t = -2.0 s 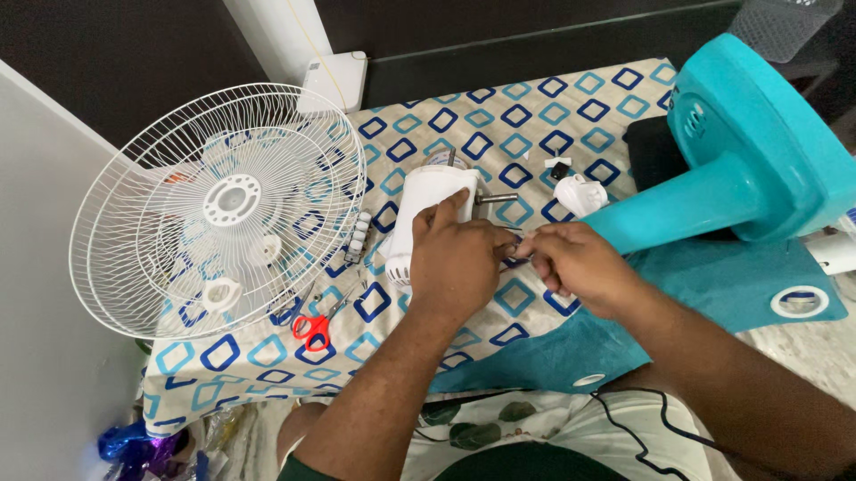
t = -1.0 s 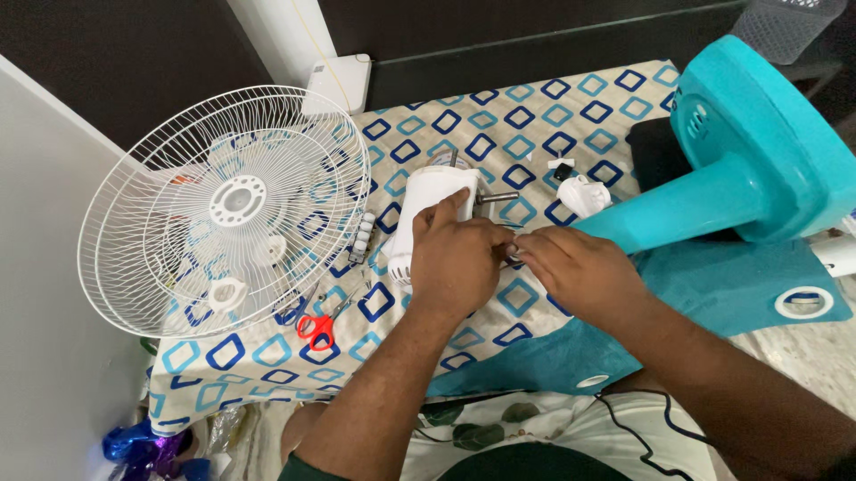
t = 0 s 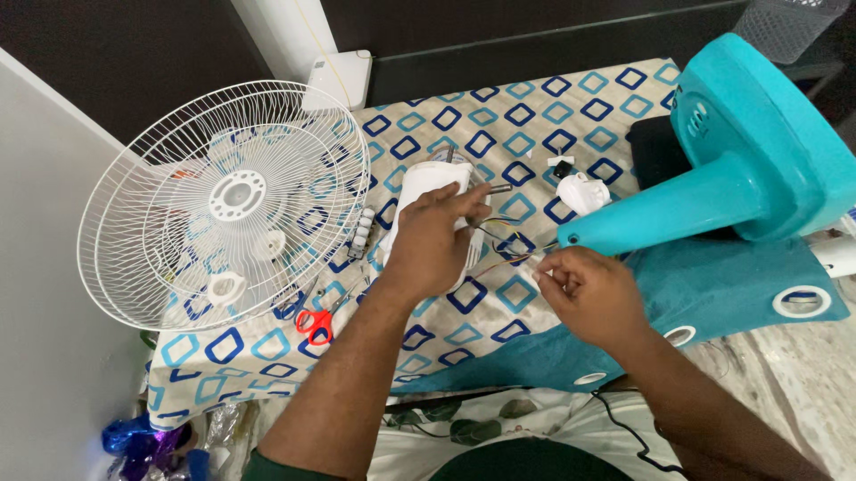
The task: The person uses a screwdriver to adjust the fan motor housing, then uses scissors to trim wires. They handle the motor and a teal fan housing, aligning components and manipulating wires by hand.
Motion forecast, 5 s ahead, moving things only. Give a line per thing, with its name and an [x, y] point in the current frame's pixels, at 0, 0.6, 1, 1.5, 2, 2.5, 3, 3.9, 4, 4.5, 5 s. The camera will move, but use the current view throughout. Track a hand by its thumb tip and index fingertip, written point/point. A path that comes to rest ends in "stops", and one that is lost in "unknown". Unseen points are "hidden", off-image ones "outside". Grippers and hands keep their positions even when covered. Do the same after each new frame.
bundle of thin coloured wires: [515, 250] [508, 245] [524, 254] [523, 245] [526, 249] [527, 249] [526, 250] [526, 255] [529, 254] [516, 234] [512, 227]
left hand: [469, 230]/[491, 184] [443, 214]/[455, 172] [451, 214]/[456, 179] [472, 228]/[476, 194] [494, 246]/[501, 214] [498, 255]/[508, 235] [490, 258]/[498, 242] [485, 259]/[499, 261] [490, 260]/[499, 263] [493, 261]/[491, 260] [472, 241]/[484, 234]
right hand: [537, 279]/[543, 268] [493, 286]/[485, 265] [532, 292]/[532, 284] [562, 275]/[563, 266] [554, 267]/[560, 256] [555, 266]/[555, 254] [576, 277]/[553, 264] [545, 258]/[550, 254] [551, 243]/[554, 241] [528, 227]/[522, 217] [525, 218]/[523, 213]

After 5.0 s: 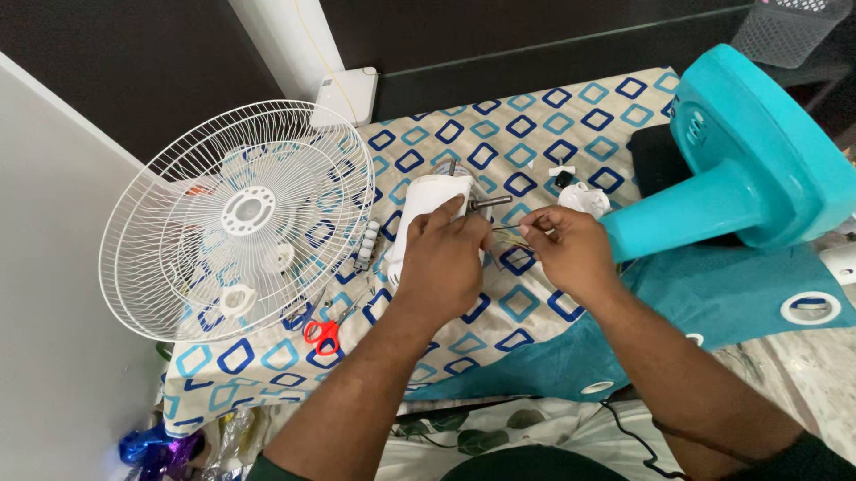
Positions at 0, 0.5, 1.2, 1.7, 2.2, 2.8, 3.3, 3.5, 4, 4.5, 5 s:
left hand: [470, 253]/[482, 246] [508, 230]/[505, 226] [504, 228]/[501, 224] [504, 227]/[501, 224] [503, 228]/[498, 229] stops
right hand: [523, 229]/[521, 224] [521, 223]/[517, 217] [508, 235]/[507, 230] [506, 234]/[505, 230] [518, 224]/[520, 207] [515, 231]/[518, 226] [525, 235]/[519, 211] [520, 243]/[513, 225] [519, 237]/[521, 222] [509, 240]/[512, 230] [528, 245]/[514, 225]

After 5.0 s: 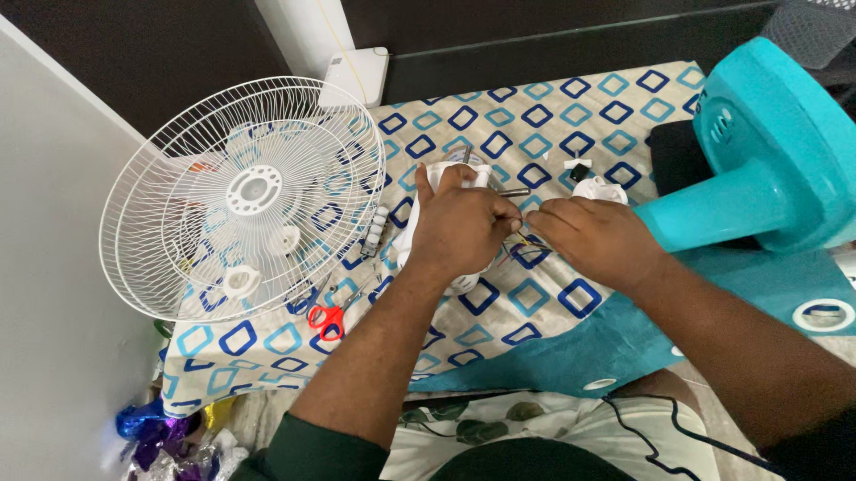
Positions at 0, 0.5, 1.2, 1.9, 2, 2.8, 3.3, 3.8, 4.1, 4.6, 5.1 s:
left hand: [518, 224]/[520, 224] [516, 228]/[521, 228] [522, 225]/[523, 223] [519, 225]/[522, 223] [522, 225]/[524, 223] [520, 223]/[520, 224] [523, 222]/[517, 225] [518, 218]/[520, 212] [498, 217]/[521, 203] [508, 235]/[515, 214] [511, 234]/[520, 222]
right hand: [545, 238]/[532, 216] [534, 215]/[529, 226] [527, 233]/[535, 230] [531, 236]/[533, 221] [531, 230]/[540, 223] [528, 216]/[537, 209] [520, 209]/[533, 216] [570, 180]/[561, 213] [542, 257]/[548, 243] [545, 260]/[541, 250] [570, 236]/[565, 228]

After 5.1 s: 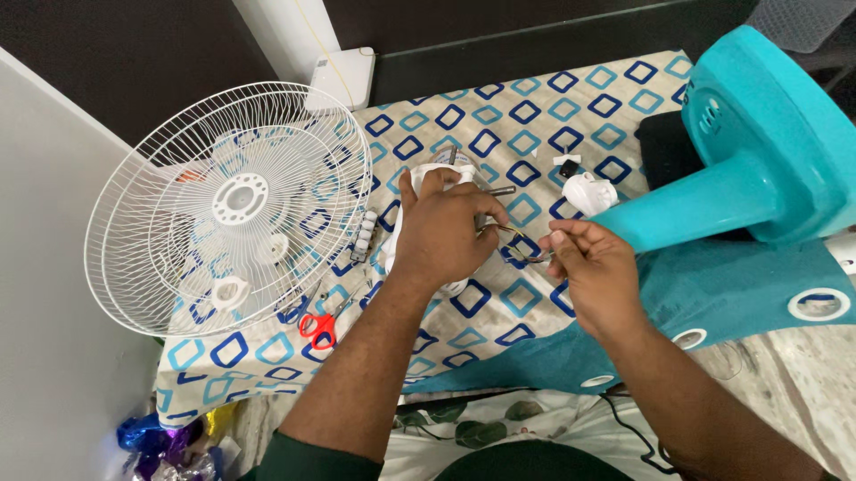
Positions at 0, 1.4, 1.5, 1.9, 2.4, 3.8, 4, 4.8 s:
bundle of thin coloured wires: [522, 240] [513, 242] [512, 241] [511, 239] [508, 238] [500, 232] stops
right hand: [554, 234]/[549, 226] [538, 238]/[535, 238] [536, 237]/[533, 239] [538, 233]/[533, 235] [535, 230]/[530, 232] [504, 226]/[502, 216] [504, 222]/[503, 213] [503, 218]/[502, 212]

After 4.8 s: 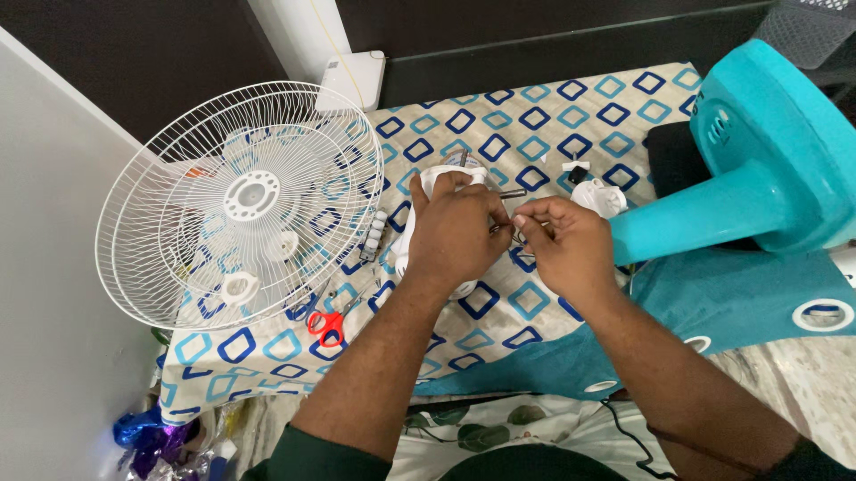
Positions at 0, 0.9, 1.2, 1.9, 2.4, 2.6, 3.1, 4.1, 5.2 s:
right hand: [517, 221]/[516, 215] [521, 219]/[519, 215] [525, 229]/[519, 206] [516, 227]/[530, 228] [530, 233]/[528, 217] [530, 235]/[537, 228] [518, 211]/[532, 228] [514, 207]/[532, 220] [523, 188]/[531, 196]

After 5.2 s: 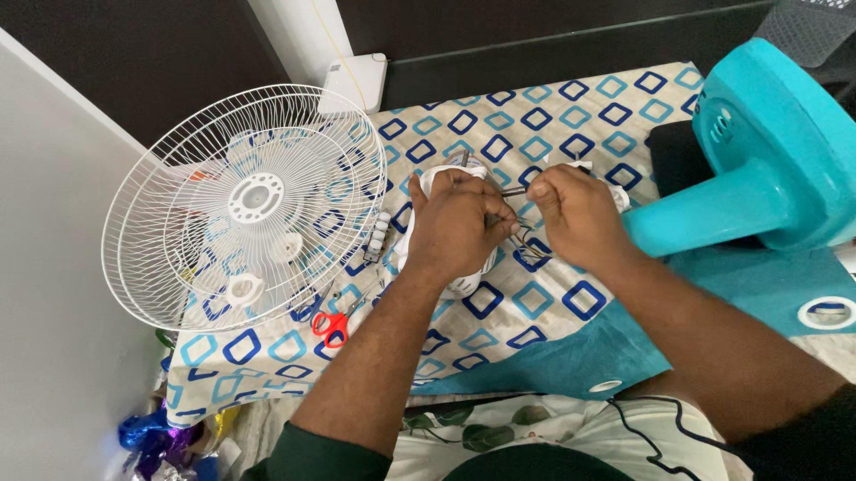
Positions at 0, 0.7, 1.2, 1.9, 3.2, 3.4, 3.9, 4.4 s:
bundle of thin coloured wires: [523, 238] [518, 234] [518, 234] [529, 244] [532, 253] [534, 253] [531, 246] [527, 233]
left hand: [517, 230]/[514, 227] [518, 227]/[513, 225] [520, 226]/[511, 224] [506, 236]/[510, 236] [508, 217]/[509, 221] [510, 219]/[509, 224] [509, 221]/[507, 225] [517, 229]/[525, 210]
right hand: [524, 187]/[532, 194] [521, 205]/[531, 216] [516, 213]/[524, 215] [581, 175]/[592, 185] [551, 255]/[550, 236] [556, 247]/[552, 229] [536, 228]/[538, 223] [531, 224]/[528, 220]

